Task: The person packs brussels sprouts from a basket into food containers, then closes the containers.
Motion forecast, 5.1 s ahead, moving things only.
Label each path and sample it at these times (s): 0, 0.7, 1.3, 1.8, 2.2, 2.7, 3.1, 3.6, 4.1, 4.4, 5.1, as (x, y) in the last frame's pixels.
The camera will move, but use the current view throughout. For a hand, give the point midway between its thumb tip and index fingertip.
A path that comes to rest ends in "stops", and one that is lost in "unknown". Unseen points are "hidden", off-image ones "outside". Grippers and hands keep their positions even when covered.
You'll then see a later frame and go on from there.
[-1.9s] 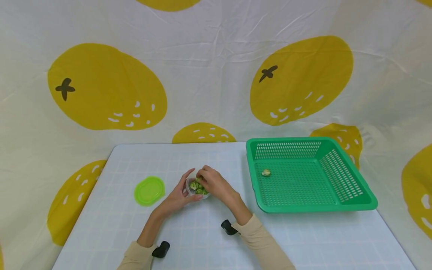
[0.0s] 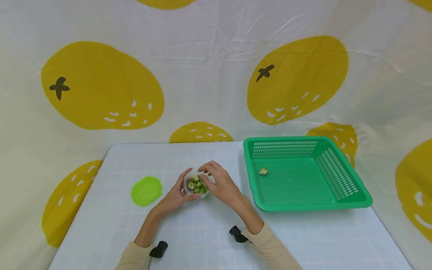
pale green brussels sprout: (263, 172) (263, 172) (263, 172) (263, 172) (263, 172) (263, 172) (263, 172) (263, 172) (263, 171) (262, 170) (262, 162)
right hand: (198, 176) (213, 164) (229, 157) (244, 152) (250, 152) (254, 155) (258, 161) (259, 168) (261, 173) (261, 172) (260, 165)

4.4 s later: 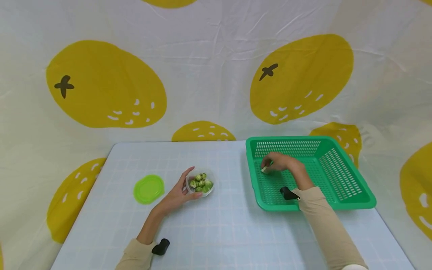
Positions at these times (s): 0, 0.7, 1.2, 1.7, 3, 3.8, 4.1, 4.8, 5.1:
pale green brussels sprout: (265, 170) (264, 162) (263, 158) (260, 154) (227, 161) (208, 173) (206, 176) (205, 179) (205, 179)
right hand: (263, 172) (262, 165) (261, 162) (257, 157) (224, 165) (206, 176) (203, 180) stops

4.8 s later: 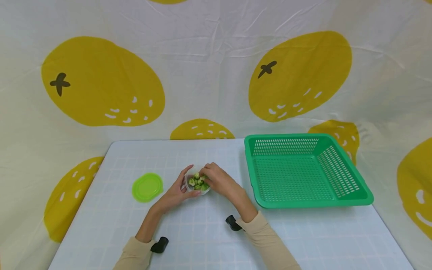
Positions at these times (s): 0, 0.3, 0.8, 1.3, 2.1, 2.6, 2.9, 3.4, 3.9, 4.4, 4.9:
left hand: (194, 179) (194, 179) (195, 179) (194, 179) (175, 183) (150, 183) (136, 188) (126, 195) (129, 195) (128, 194) (132, 186)

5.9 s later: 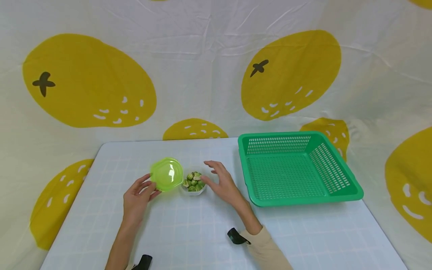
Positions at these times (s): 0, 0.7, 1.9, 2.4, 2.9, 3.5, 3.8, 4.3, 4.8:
lime green plastic lid: (167, 175) (185, 177) (190, 177) stops
left hand: (152, 181) (169, 181) (175, 177) (177, 178) (178, 180) (178, 181) stops
right hand: (201, 170) (200, 170) (202, 171) (203, 174) (203, 177) stops

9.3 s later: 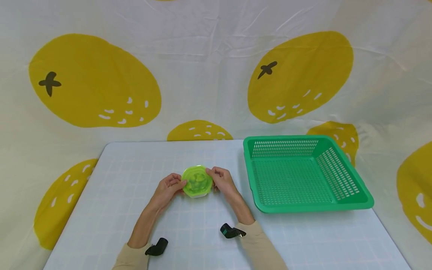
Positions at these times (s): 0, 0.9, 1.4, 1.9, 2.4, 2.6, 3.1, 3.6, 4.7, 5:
left hand: (183, 183) (184, 174) (186, 171) (184, 171) (184, 176) (183, 177) (183, 177) (183, 177) (182, 182) (182, 182)
right hand: (207, 176) (203, 169) (200, 167) (201, 169) (203, 171) stops

